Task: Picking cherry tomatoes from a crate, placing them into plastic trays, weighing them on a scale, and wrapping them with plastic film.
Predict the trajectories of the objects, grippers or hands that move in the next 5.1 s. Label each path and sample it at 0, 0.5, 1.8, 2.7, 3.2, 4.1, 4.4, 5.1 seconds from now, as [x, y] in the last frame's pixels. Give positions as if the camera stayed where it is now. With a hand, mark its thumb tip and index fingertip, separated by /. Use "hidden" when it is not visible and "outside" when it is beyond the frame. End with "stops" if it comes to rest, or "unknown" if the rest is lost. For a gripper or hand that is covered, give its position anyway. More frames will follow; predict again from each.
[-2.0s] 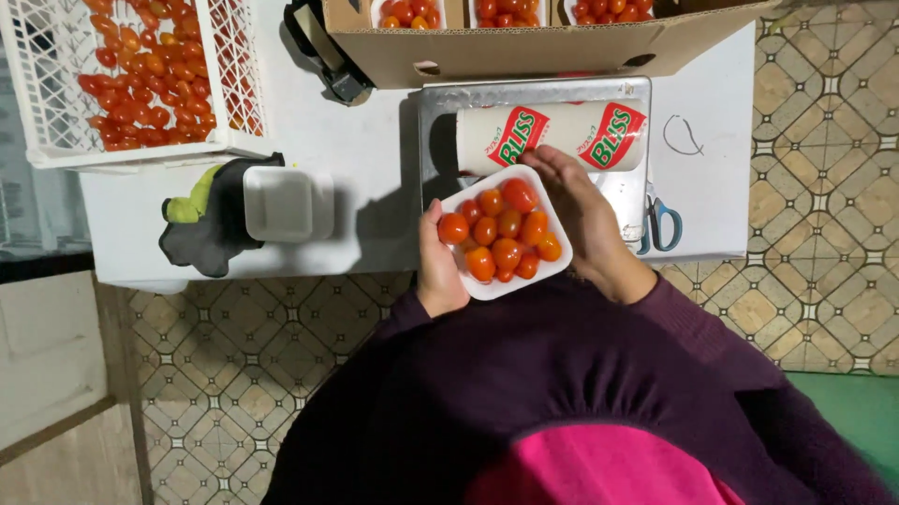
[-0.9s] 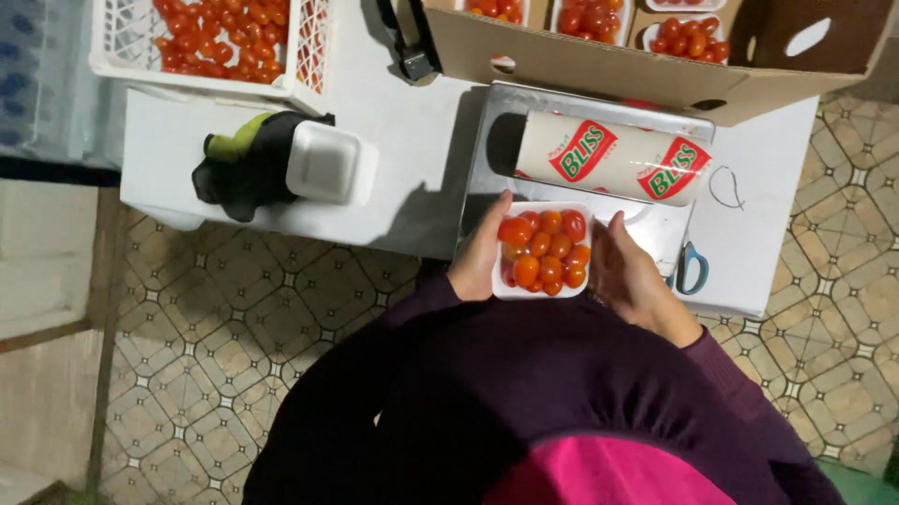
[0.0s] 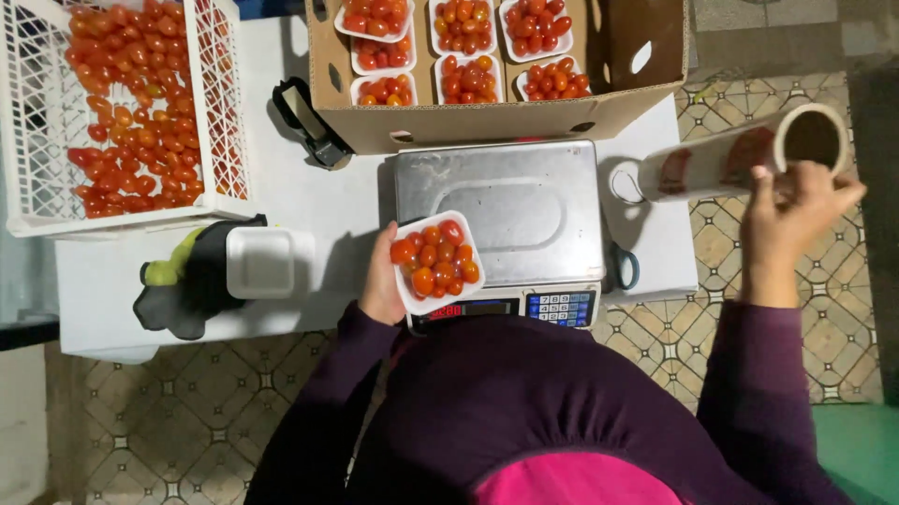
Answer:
film-wrapped white tray of cherry tomatoes: [437, 262] [455, 177] [470, 235] stops
roll of Bliss plastic film: [742, 159] [708, 182] [673, 193] stops
black tape dispenser: [309, 123] [309, 123] [309, 123] [318, 160] [324, 165] [319, 168] stops
strip of clear tape: hidden hidden hidden hidden [324, 209] [359, 244] [360, 250] [483, 264]
left hand: [395, 223]/[436, 226] [438, 158]/[456, 145] [271, 264]/[249, 255] [339, 221]/[329, 196] [342, 207]/[331, 198] [349, 206]/[350, 212] [341, 218]/[343, 222] [459, 323]/[449, 273]
right hand: [757, 162]/[775, 181] [701, 198]/[718, 207] [397, 218]/[392, 212] [317, 194]/[340, 192] [329, 213]/[331, 223] [366, 275]/[369, 278] [365, 283]/[371, 268] [543, 240]/[521, 235]

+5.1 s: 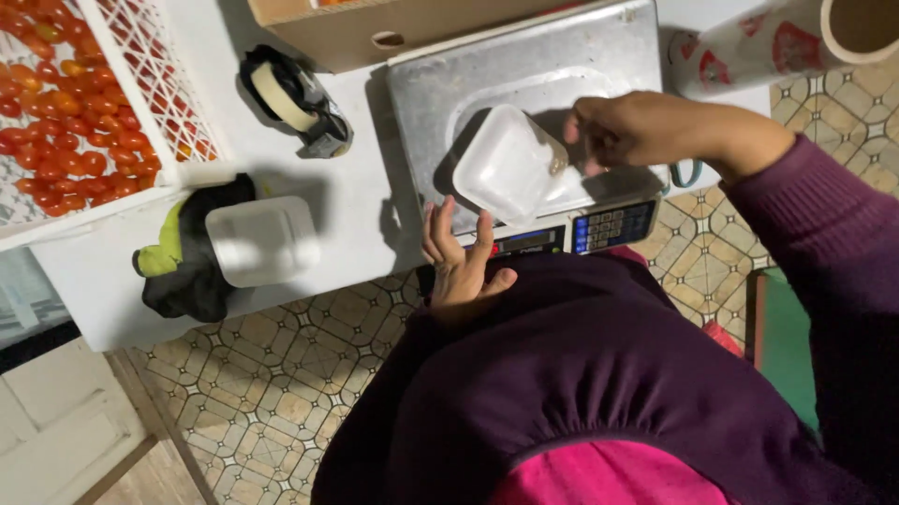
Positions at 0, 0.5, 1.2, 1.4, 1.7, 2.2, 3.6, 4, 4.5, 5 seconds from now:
film-wrapped white tray of cherry tomatoes: [508, 164] [508, 164] [506, 161] [501, 162] [497, 175] [504, 175] [496, 178] stops
strip of clear tape: [531, 196] [536, 200] [532, 191] [522, 194] [507, 220] hidden hidden hidden hidden hidden
left hand: [512, 273]/[490, 214] [528, 285]/[510, 231] [518, 262]/[492, 216] [502, 257]/[477, 214] [458, 234]/[425, 202] [520, 211]/[464, 174] [492, 201]/[433, 174] [516, 207]/[451, 168] [341, 156]/[324, 138] [324, 157]/[322, 141]
right hand: [606, 152]/[574, 149] [573, 163]/[532, 112] [569, 145]/[540, 122] [564, 157]/[554, 152] [550, 203]/[551, 189] [560, 204]/[553, 185] [546, 190]/[536, 176] [557, 145]/[556, 116] [324, 132]/[338, 122] [342, 183]/[345, 187]

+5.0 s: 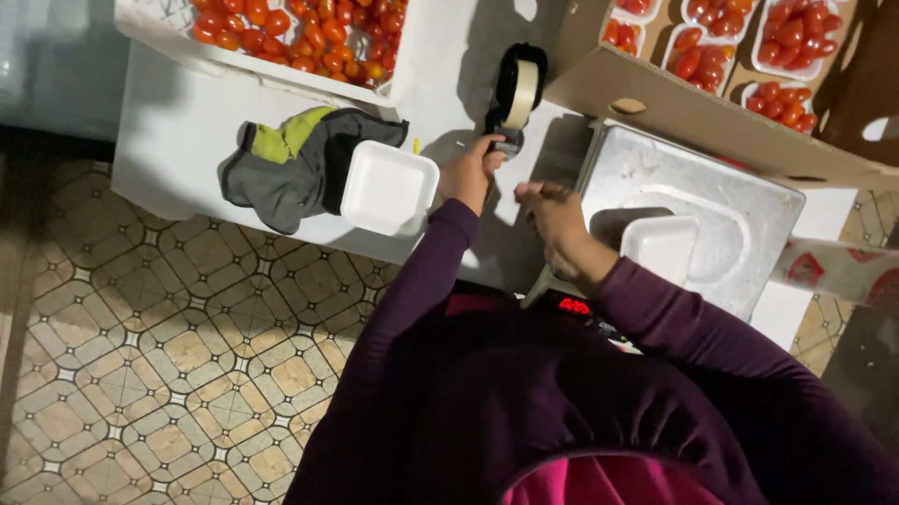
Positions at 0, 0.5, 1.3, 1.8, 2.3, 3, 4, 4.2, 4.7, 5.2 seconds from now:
film-wrapped white tray of cherry tomatoes: [659, 250] [659, 250] [659, 250] [659, 250] [663, 256] [651, 264] [670, 282] [697, 306] [817, 212] [704, 48]
strip of clear tape: [515, 168] [493, 204] [517, 236] [683, 255] [676, 239] [657, 242] hidden hidden hidden hidden
left hand: [495, 153]/[499, 139] [487, 147]/[487, 152] [500, 191]/[506, 180] [628, 303]/[627, 251] [637, 297]/[624, 248] [588, 260]/[569, 222] [672, 247]/[655, 207] [713, 245]/[705, 257] [656, 230]/[709, 254] [516, 275]/[551, 267]
right hand: [519, 187]/[516, 191] [487, 244]/[489, 243] [531, 263]/[529, 260] [746, 272]/[729, 262] [733, 242]/[712, 222] [707, 261]/[691, 253] [693, 283]/[704, 231] [719, 278]/[706, 242] [842, 186]/[817, 150] [726, 0]/[717, 12]

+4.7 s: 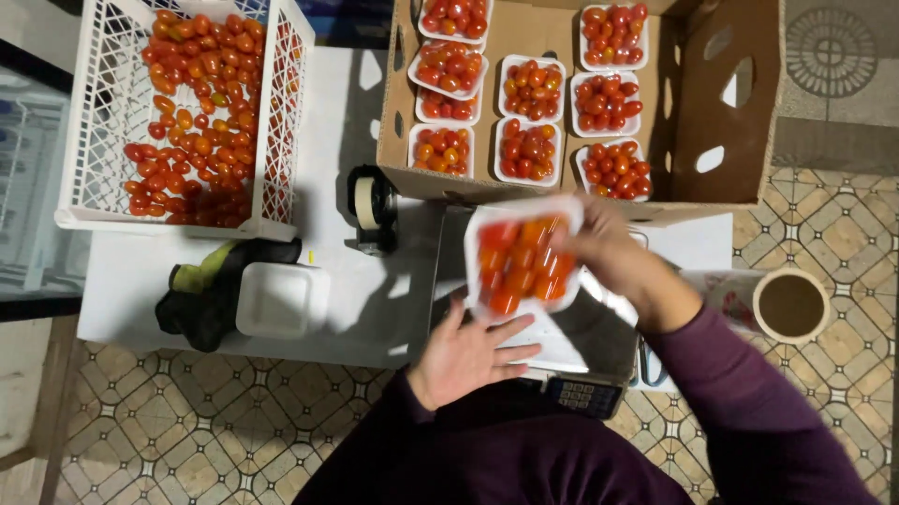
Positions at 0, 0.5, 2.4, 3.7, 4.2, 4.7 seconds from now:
film-wrapped white tray of cherry tomatoes: [524, 260] [513, 132] [468, 135] hidden hidden hidden
white foam tray: [275, 300] [275, 300] [275, 300] [273, 301] [587, 311] [457, 288]
left hand: [460, 293]/[522, 305] [375, 353]/[413, 339] [295, 355]/[306, 358] [100, 259]/[91, 254] [93, 255]/[86, 248] [75, 254]/[68, 258]
right hand: [546, 234]/[544, 205] [527, 92]/[524, 102] unknown

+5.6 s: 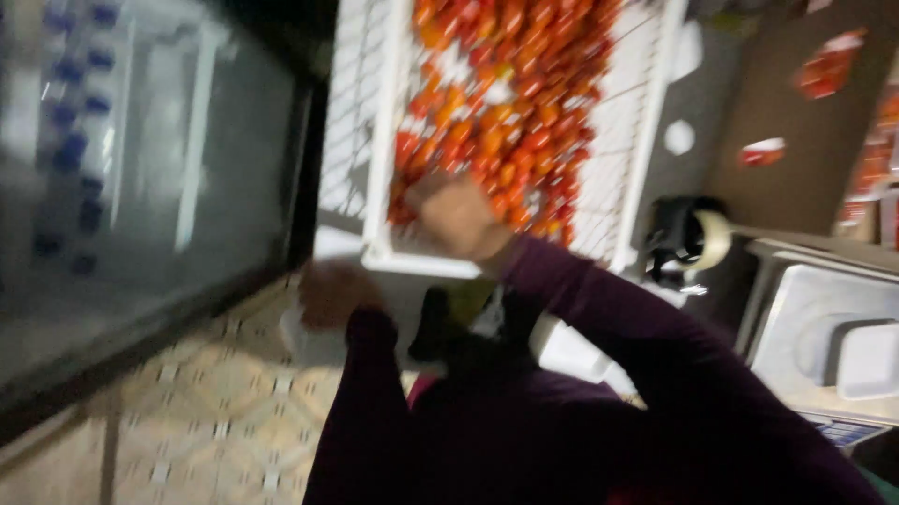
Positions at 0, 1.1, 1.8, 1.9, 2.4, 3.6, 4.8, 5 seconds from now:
cherry tomato: hidden hidden hidden hidden [424, 201] [570, 223] [828, 345] [799, 338]
left hand: [337, 269]/[318, 269] [337, 262]/[314, 262] [331, 263]/[311, 268] [332, 263]/[310, 271] [334, 262]/[309, 266] [337, 262]/[314, 262] [326, 265]/[296, 264] [324, 266]/[293, 266]
right hand: [423, 217]/[424, 193] [577, 191]/[539, 214] [431, 217]/[424, 197] [416, 204]/[412, 175] [450, 200]/[439, 179] [594, 215]/[541, 224] [786, 329]/[784, 309] [764, 325]/[762, 305]

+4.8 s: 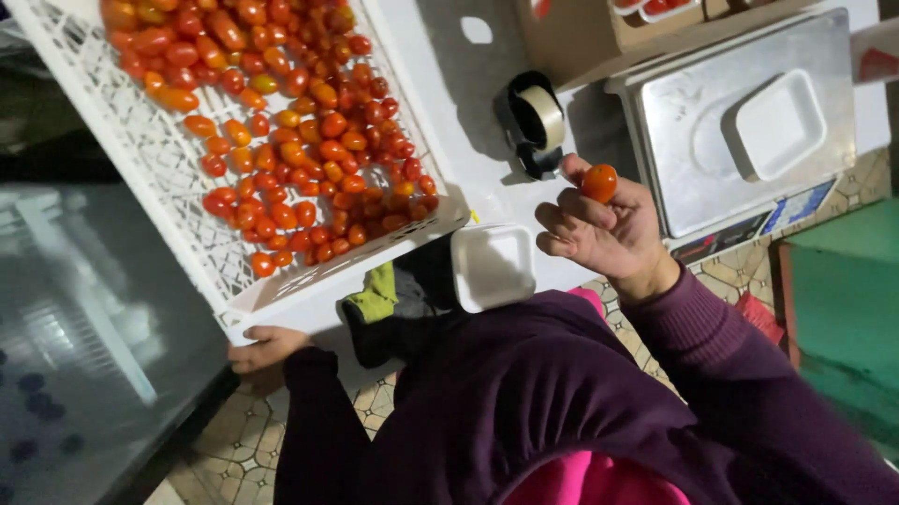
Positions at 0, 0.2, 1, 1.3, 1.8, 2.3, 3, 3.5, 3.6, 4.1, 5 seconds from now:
cherry tomato: [600, 182] [573, 191] [430, 269] [421, 267] [428, 286] [411, 295] [543, 230] [643, 181] stops
right hand: [597, 175]/[569, 163] [577, 183]/[551, 171] [460, 269]/[444, 246] [454, 266]/[436, 245] [457, 292]/[437, 275] [435, 299]/[418, 289] [639, 119]/[643, 115] [479, 131]/[475, 115] [368, 181]/[364, 170] [264, 175]/[260, 179] [234, 224]/[232, 191]

